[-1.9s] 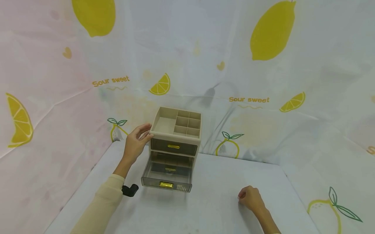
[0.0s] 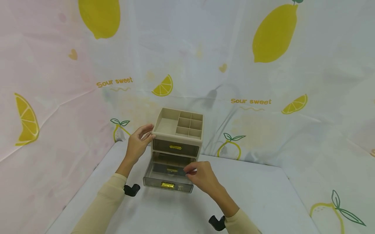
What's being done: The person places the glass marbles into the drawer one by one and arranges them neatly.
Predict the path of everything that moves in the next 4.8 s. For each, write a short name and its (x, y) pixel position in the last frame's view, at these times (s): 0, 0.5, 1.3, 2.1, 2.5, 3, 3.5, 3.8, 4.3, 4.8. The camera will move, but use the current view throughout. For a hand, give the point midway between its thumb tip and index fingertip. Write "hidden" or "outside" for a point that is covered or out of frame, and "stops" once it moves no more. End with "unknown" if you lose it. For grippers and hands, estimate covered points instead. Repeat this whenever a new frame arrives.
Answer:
translucent gray drawer with gold handle: (169, 178) (169, 178) (169, 178) (169, 178) (169, 178) (169, 178) (169, 177) (169, 176) (171, 169) (173, 161)
right hand: (182, 174) (176, 179) (179, 183) (169, 176) (163, 167) (159, 191) (160, 188) (160, 187) (163, 177) (166, 166)

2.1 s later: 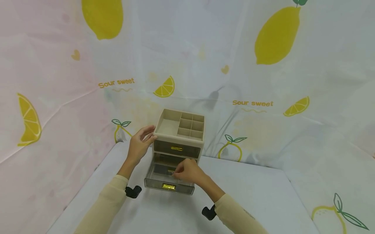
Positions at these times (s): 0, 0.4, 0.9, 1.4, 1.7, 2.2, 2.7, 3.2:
translucent gray drawer with gold handle: (169, 179) (169, 179) (169, 179) (170, 178) (170, 178) (173, 170) (175, 163) (175, 160)
right hand: (170, 177) (165, 168) (160, 193) (161, 190) (162, 189) (165, 178) (168, 167) (168, 162)

